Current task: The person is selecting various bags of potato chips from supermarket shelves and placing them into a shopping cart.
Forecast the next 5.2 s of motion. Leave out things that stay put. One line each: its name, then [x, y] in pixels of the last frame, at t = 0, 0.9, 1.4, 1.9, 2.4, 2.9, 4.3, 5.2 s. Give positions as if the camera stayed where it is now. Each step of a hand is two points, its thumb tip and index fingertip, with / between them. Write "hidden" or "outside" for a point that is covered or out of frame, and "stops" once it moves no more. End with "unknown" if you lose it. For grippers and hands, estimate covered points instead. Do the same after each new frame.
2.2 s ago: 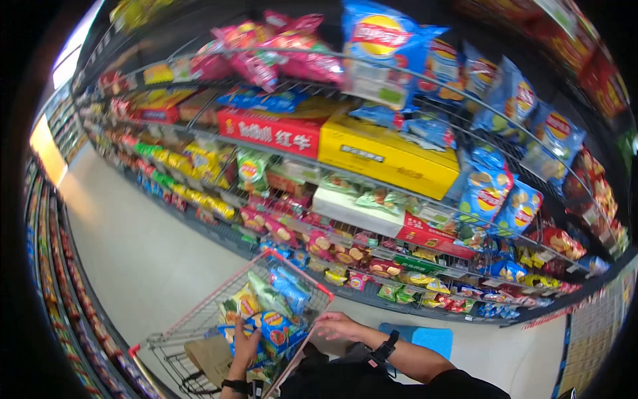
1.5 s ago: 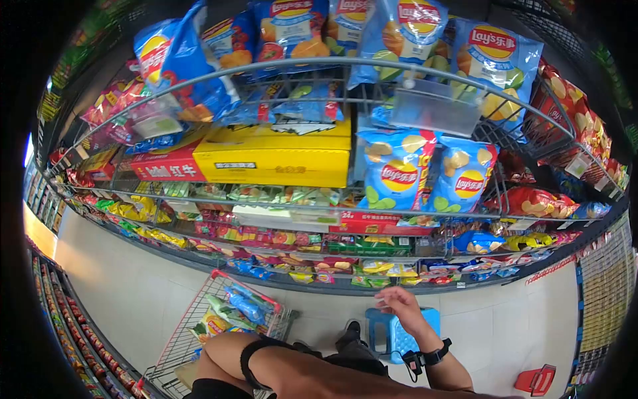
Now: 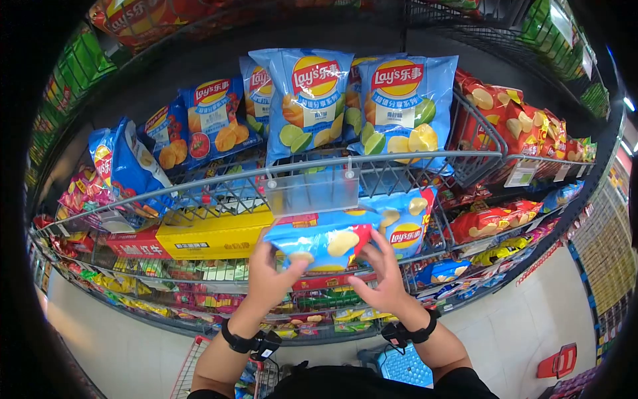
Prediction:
light blue Lay's lime chip bag: [321, 240] [295, 378] outside outside [229, 393] outside [229, 398] outside
left hand: [305, 261]/[284, 223] [286, 386]/[268, 367] outside/[225, 396] outside outside outside outside outside
right hand: [350, 281]/[371, 232] [299, 372]/[291, 344] outside/[245, 394] outside outside/[215, 395] outside/[215, 396] outside outside

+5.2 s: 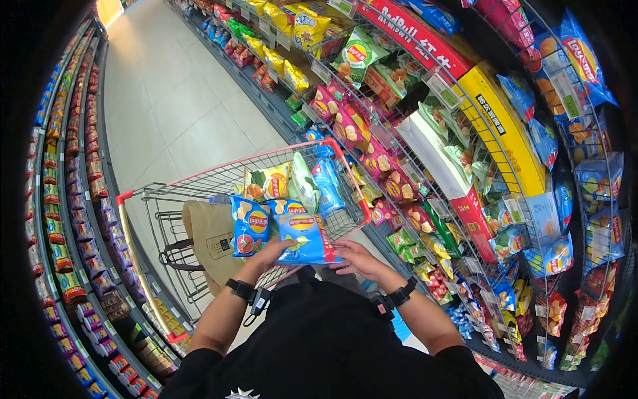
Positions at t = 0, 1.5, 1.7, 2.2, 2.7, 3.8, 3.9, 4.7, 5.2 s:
light blue Lay's lime chip bag: [305, 239] [224, 199] stops
light blue Lay's lime chip bag: [550, 256] [550, 256] [550, 256] [560, 224] [553, 252] [309, 267] [307, 264] [352, 212] [327, 211]
left hand: [296, 241]/[295, 238] [471, 236]/[476, 229] [536, 249]/[541, 243] [580, 240]/[586, 214] [582, 278]/[594, 260] [282, 270]/[278, 252] [275, 269]/[270, 250] [357, 238]/[347, 222] [358, 214]/[334, 195]
right hand: [337, 250]/[334, 244] [502, 254]/[502, 245] [549, 272]/[554, 264] [581, 258]/[587, 255] [577, 288]/[582, 276] [313, 289]/[309, 270] [305, 284]/[303, 268] [378, 224]/[371, 209] [378, 216]/[372, 189]

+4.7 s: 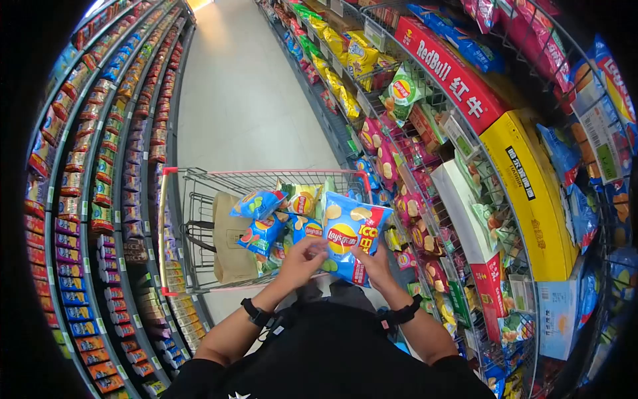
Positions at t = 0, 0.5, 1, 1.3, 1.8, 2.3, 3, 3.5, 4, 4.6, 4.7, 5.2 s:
light blue Lay's lime chip bag: [351, 237] [330, 227] [350, 231] [346, 224] [346, 225] [334, 213] [336, 232] [336, 208] stops
light green Lay's chip bag: [401, 94] [401, 94] [401, 94] [401, 94] [401, 94] [401, 94] [401, 94] [405, 96] [387, 93] [361, 159] [365, 202] [421, 313]
left hand: [326, 256]/[324, 240] [332, 235]/[320, 213] [347, 233]/[350, 219] [339, 220]/[338, 211] [344, 220]/[339, 215] [347, 224]/[329, 205] [314, 230]/[322, 214] [313, 186]/[320, 180] [294, 202]/[300, 197] [326, 179]/[329, 154] [340, 200]/[348, 168] [429, 317]/[438, 299]
right hand: [350, 251]/[354, 237] [352, 244]/[359, 218] [374, 221]/[375, 200] [366, 227]/[362, 213] [366, 230]/[355, 229] [362, 250]/[362, 221] [357, 231]/[358, 211] [416, 102]/[432, 102] [400, 93]/[403, 94] [389, 163]/[391, 167] [399, 197]/[398, 200] [463, 324]/[467, 318]

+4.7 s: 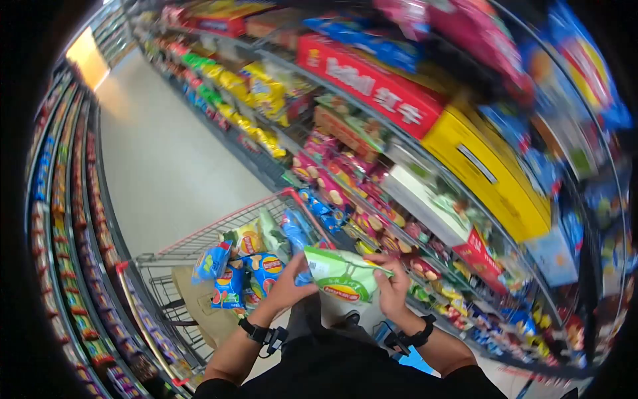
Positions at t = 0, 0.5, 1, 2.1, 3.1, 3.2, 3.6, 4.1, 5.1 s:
light green Lay's chip bag: [342, 275] [457, 342] [461, 347] [448, 329] [454, 353] [457, 350] [446, 336] [432, 335] [313, 320]
left hand: [320, 289]/[310, 250] [447, 339]/[447, 320] [462, 341]/[458, 325] [443, 351]/[440, 322] [444, 366]/[444, 343] [448, 366]/[449, 340] [443, 344]/[437, 330] [421, 342]/[414, 329] [306, 328]/[301, 317]
right hand: [378, 270]/[378, 271] [478, 329]/[480, 323] [470, 347]/[469, 332] [453, 361]/[454, 336] [473, 347]/[469, 336] [474, 343]/[470, 333] [461, 343]/[450, 332] [445, 346]/[438, 333] [329, 340]/[334, 325]

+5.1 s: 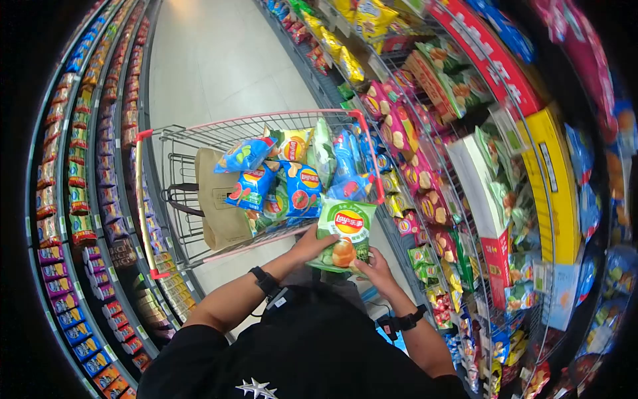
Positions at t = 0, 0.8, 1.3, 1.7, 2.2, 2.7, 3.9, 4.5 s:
light green Lay's chip bag: [344, 234] [252, 199] [291, 165] stops
dark blue Lay's chip bag: [252, 188] [252, 188] [252, 188] [253, 187] [253, 182] [255, 176] [473, 280] [457, 232]
left hand: [339, 238]/[332, 227] [239, 218]/[233, 192] [241, 200]/[244, 192] [247, 186]/[241, 183] [252, 184]/[247, 180] [253, 200]/[241, 179] [473, 287]/[478, 259] [456, 222]/[454, 208]
right hand: [355, 261]/[362, 248] [301, 227]/[301, 224] [316, 216]/[316, 214] [328, 216]/[328, 215] [339, 231]/[337, 228] [374, 271]/[370, 265] [477, 293]/[478, 275] [466, 242]/[466, 230]

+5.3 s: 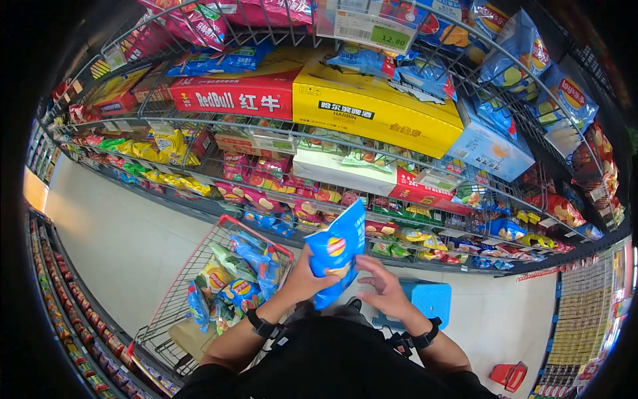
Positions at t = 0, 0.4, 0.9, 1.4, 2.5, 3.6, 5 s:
dark blue Lay's chip bag: [336, 253] [362, 285] [369, 279] [362, 276] [392, 265] [328, 207] [118, 146]
left hand: [339, 278]/[325, 242] [347, 297]/[348, 265] [362, 278]/[356, 249] [353, 255]/[347, 246] [380, 261]/[365, 242] [299, 228]/[274, 169] [198, 219]/[199, 216]
right hand: [360, 291]/[363, 257] [384, 281]/[387, 251] [385, 274]/[389, 261] [376, 284]/[377, 263] [405, 271]/[397, 264] [351, 239]/[353, 188] [160, 194]/[155, 191]

